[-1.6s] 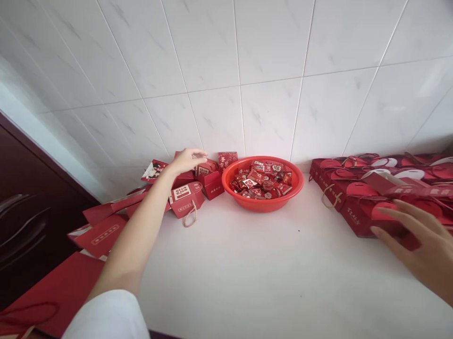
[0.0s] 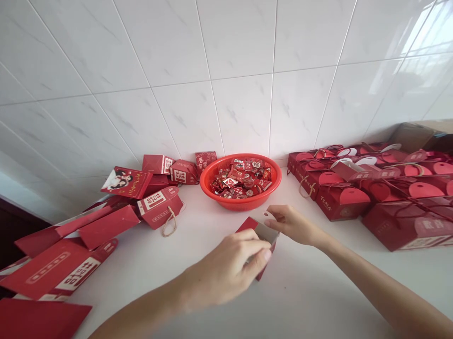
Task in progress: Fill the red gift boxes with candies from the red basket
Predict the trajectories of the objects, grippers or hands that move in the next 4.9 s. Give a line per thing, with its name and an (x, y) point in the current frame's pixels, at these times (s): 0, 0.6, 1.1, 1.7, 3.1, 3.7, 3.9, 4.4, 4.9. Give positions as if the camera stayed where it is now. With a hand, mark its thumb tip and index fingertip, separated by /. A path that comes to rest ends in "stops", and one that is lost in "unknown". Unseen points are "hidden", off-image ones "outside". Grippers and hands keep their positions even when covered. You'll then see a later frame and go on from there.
small red gift box with round gold emblem: (258, 243) (252, 243) (254, 254) (254, 259) (252, 235) stops
long pale pink candy packet: hidden hidden hidden hidden (254, 171) (260, 161) (260, 161) (260, 157) (268, 156)
red candy packet with white floral dots: hidden hidden hidden hidden hidden hidden (238, 172) (247, 164) (258, 158)
left hand: (266, 249)/(268, 263) (245, 236)/(246, 216) (249, 255)/(246, 216) (235, 284)/(240, 216) (230, 182)/(234, 180) (243, 189)/(245, 187) (241, 178)/(245, 168) (245, 174)/(246, 161) (253, 187)/(253, 184)
right hand: (261, 221)/(273, 224) (260, 217)/(261, 221) (264, 240)/(253, 223) (275, 261)/(261, 222) (250, 162)/(250, 165) (255, 160)/(256, 161) (255, 157)/(256, 161) (247, 165)/(251, 164) (253, 157)/(258, 160)

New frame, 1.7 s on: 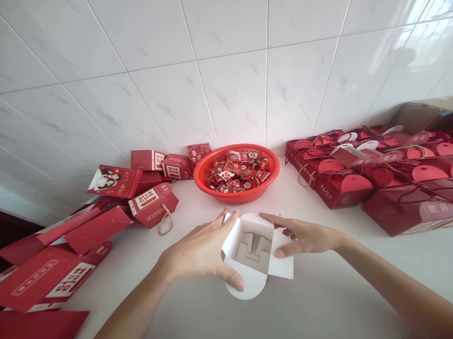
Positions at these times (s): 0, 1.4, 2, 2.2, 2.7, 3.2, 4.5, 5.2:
small red gift box with round gold emblem: (253, 254) (250, 230) stops
long pale pink candy packet: hidden (250, 163) (256, 152) (256, 151) (255, 147) (264, 146) (269, 144) (268, 144)
red candy packet with white floral dots: hidden hidden hidden (233, 163) (241, 153) (252, 146) (258, 147) (252, 147)
left hand: (234, 282)/(237, 210) (224, 175)/(229, 173) (239, 182)/(242, 180) (236, 170)/(240, 160) (241, 166)/(241, 152) (250, 179)/(249, 176) (252, 194)/(250, 190) (243, 182)/(248, 178)
right hand: (275, 256)/(259, 215) (245, 152)/(246, 157) (250, 151)/(251, 151) (250, 147)/(252, 151) (242, 157)/(246, 155) (248, 148)/(253, 150) (255, 146)/(259, 147) (254, 144)/(257, 146)

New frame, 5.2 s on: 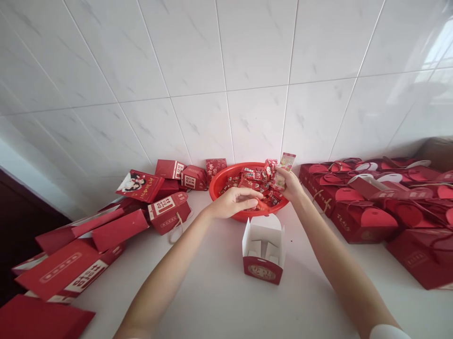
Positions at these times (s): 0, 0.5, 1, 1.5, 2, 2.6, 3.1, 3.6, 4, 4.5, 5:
long pale pink candy packet: (285, 167) (270, 197) (264, 217) (266, 205) (254, 225) (257, 210) (265, 254) (260, 252) (264, 252) hidden hidden
red candy packet with white floral dots: (270, 169) (261, 218) (261, 237) (259, 250) (259, 250) (259, 250) hidden hidden hidden hidden hidden
small orange-red wrapped candy: (261, 205) (272, 261) (272, 261) (272, 261) (272, 261) (272, 261) hidden hidden hidden hidden hidden
left hand: (259, 203)/(263, 198) (257, 247)/(254, 236) (256, 272)/(260, 233) (259, 241)/(256, 215) (239, 204)/(238, 201) (256, 228)/(257, 218) (250, 263)/(254, 236) (251, 264)/(255, 241) (254, 269)/(262, 235) (270, 265)/(272, 234) (261, 248)/(255, 234)
right hand: (271, 166)/(274, 168) (263, 212)/(265, 217) (260, 225)/(261, 231) (260, 203)/(266, 206) (252, 241)/(249, 224) (250, 214)/(258, 214) (260, 241)/(269, 248) (263, 239)/(259, 243) (263, 234)/(256, 233) (278, 253)/(274, 254) (276, 251)/(285, 241)

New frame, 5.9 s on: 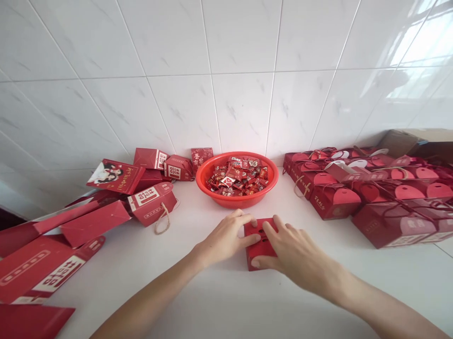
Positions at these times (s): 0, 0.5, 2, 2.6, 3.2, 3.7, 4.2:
small red gift box with round gold emblem: (263, 245) (285, 245) hidden hidden hidden hidden hidden
red gift box with cartoon wedding couple: (116, 177) (116, 177) (116, 177) (108, 175) (149, 156) (239, 231) (236, 228)
left hand: (261, 236)/(258, 230) (279, 254)/(284, 235) (179, 162)/(177, 155) (152, 179)/(126, 166) (126, 135)/(125, 133) (246, 205)/(250, 207) (243, 208)/(242, 205)
right hand: (255, 260)/(262, 234) (281, 249)/(281, 236) (261, 260)/(249, 257) (262, 260)/(252, 261) (262, 258)/(253, 259) (256, 244)/(255, 215) (254, 234)/(250, 221)

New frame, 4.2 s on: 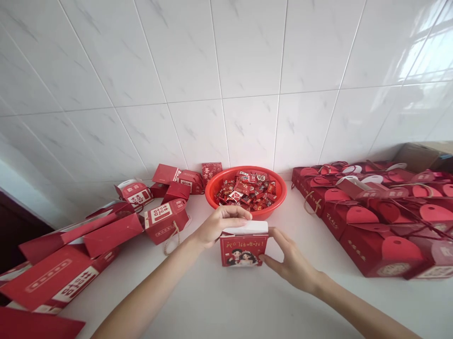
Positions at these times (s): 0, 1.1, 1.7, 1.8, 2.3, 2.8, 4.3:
left hand: (251, 225)/(250, 222) (244, 198)/(244, 192) (258, 193)/(258, 194) (254, 202)/(258, 199) (254, 176)/(249, 185) (248, 209)/(253, 203) (242, 206)/(252, 205)
right hand: (262, 253)/(258, 239) (254, 183)/(255, 182) (261, 172)/(260, 173) (262, 171)/(262, 173) (259, 173)/(260, 175) (262, 171)/(264, 173) (268, 172)/(270, 174)

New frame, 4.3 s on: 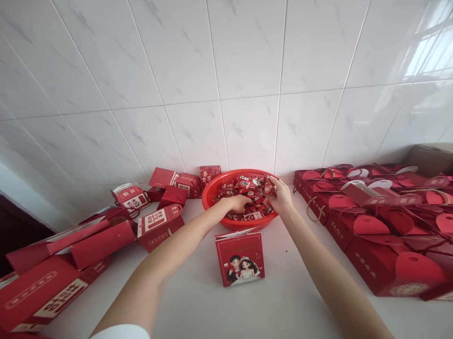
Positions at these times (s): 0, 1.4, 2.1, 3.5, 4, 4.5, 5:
handful of red wrapped candies: (270, 186) (271, 187) (270, 187) (269, 194) (259, 204) (245, 224) (246, 226)
left hand: (241, 212)/(251, 211) (255, 199)/(245, 202) (253, 211)/(257, 211) (233, 236)/(239, 231) (241, 234)/(242, 230) (243, 251)/(239, 237) (242, 251)/(243, 228)
right hand: (268, 177)/(270, 179) (268, 177)/(270, 179) (268, 177)/(271, 180) (259, 182)/(260, 182) (250, 196)/(248, 195) (236, 220)/(235, 225) (237, 224)/(233, 226)

